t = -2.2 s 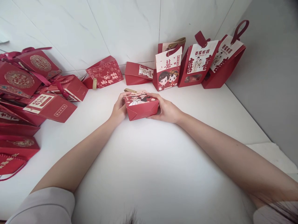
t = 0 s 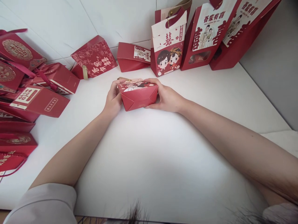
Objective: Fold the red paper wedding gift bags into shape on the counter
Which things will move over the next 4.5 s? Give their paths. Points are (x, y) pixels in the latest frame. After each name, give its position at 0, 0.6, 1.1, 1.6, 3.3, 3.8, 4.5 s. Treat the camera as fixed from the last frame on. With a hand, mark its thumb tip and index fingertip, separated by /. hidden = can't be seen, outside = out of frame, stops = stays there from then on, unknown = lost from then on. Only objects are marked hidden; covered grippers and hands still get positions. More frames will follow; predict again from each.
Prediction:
red gift bag with bride and groom print and gold strap: (138, 95) (138, 94) (138, 94) (138, 94) (136, 93) (134, 92) (120, 87)
left hand: (128, 91)/(127, 83) (128, 91)/(127, 83) (128, 91)/(127, 84) (129, 91)/(128, 83) (118, 102)/(121, 89) (147, 115)/(115, 76) (98, 83)/(132, 84)
right hand: (147, 110)/(143, 81) (147, 109)/(143, 80) (147, 110)/(143, 80) (147, 110)/(143, 80) (148, 95)/(150, 90) (144, 102)/(145, 90) (148, 90)/(147, 87)

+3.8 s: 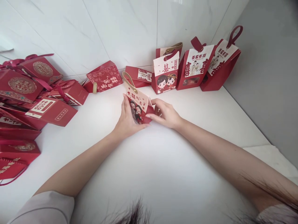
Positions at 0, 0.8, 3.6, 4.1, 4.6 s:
red gift bag with bride and groom print and gold strap: (139, 107) (127, 102) hidden hidden hidden
left hand: (149, 127)/(124, 93) (110, 99)/(137, 100) unknown
right hand: (147, 116)/(148, 106) (151, 106)/(149, 103) (152, 118)/(153, 118) (150, 118)/(151, 118) (154, 105)/(157, 96)

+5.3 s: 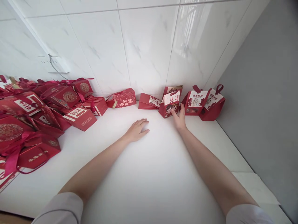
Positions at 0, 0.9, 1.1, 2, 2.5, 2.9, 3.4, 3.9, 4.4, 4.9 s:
red gift bag with two cartoon faces and red strap: (170, 105) (157, 118) (153, 124) stops
left hand: (149, 130)/(149, 122) (147, 125)/(142, 113) (145, 123)/(148, 120) stops
right hand: (172, 109)/(180, 103) (161, 118)/(162, 118) (160, 121)/(157, 121) (155, 127)/(155, 122) stops

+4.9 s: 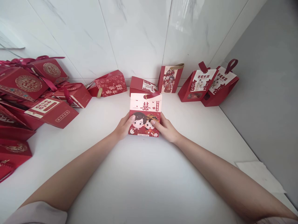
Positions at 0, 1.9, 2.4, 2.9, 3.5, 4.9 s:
red gift bag with two cartoon faces and red strap: (145, 115) (142, 114) (146, 117) (141, 113) (141, 113) (141, 108)
left hand: (135, 115)/(141, 111) (140, 126)/(135, 103) (143, 129)/(144, 112) (137, 120)/(147, 110) (137, 119)/(147, 108) (132, 112)/(133, 99)
right hand: (150, 120)/(150, 114) (149, 129)/(143, 118) (146, 129)/(149, 106) (146, 132)/(146, 107) (146, 132)/(146, 108) (150, 122)/(155, 102)

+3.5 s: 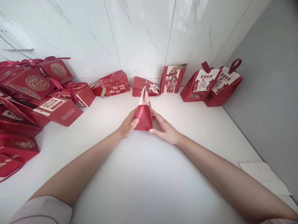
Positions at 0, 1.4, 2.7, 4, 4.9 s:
left hand: (140, 118)/(149, 107) (135, 111)/(136, 99) (131, 107)/(137, 106) (135, 116)/(142, 105) (139, 117)/(137, 108)
right hand: (148, 131)/(148, 107) (152, 121)/(157, 101) (149, 124)/(154, 104) (159, 116)/(161, 104) (159, 115)/(160, 109)

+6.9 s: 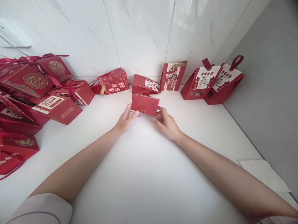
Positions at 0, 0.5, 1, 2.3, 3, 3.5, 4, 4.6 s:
red gift bag with two cartoon faces and red strap: (145, 105) (143, 105) (141, 106) (142, 106) (142, 106) (143, 107) (138, 107) (124, 90)
left hand: (137, 112)/(138, 107) (137, 110)/(137, 107) (137, 112)/(132, 98) (140, 112)/(130, 94) (141, 116)/(127, 96) (142, 117)/(124, 96) (121, 104)/(127, 96) (108, 99)/(129, 99)
right hand: (154, 120)/(154, 108) (153, 122)/(153, 109) (151, 127)/(146, 111) (151, 127)/(144, 113) (150, 129)/(143, 114) (149, 131)/(141, 118) (157, 121)/(157, 107) (113, 207)/(114, 164)

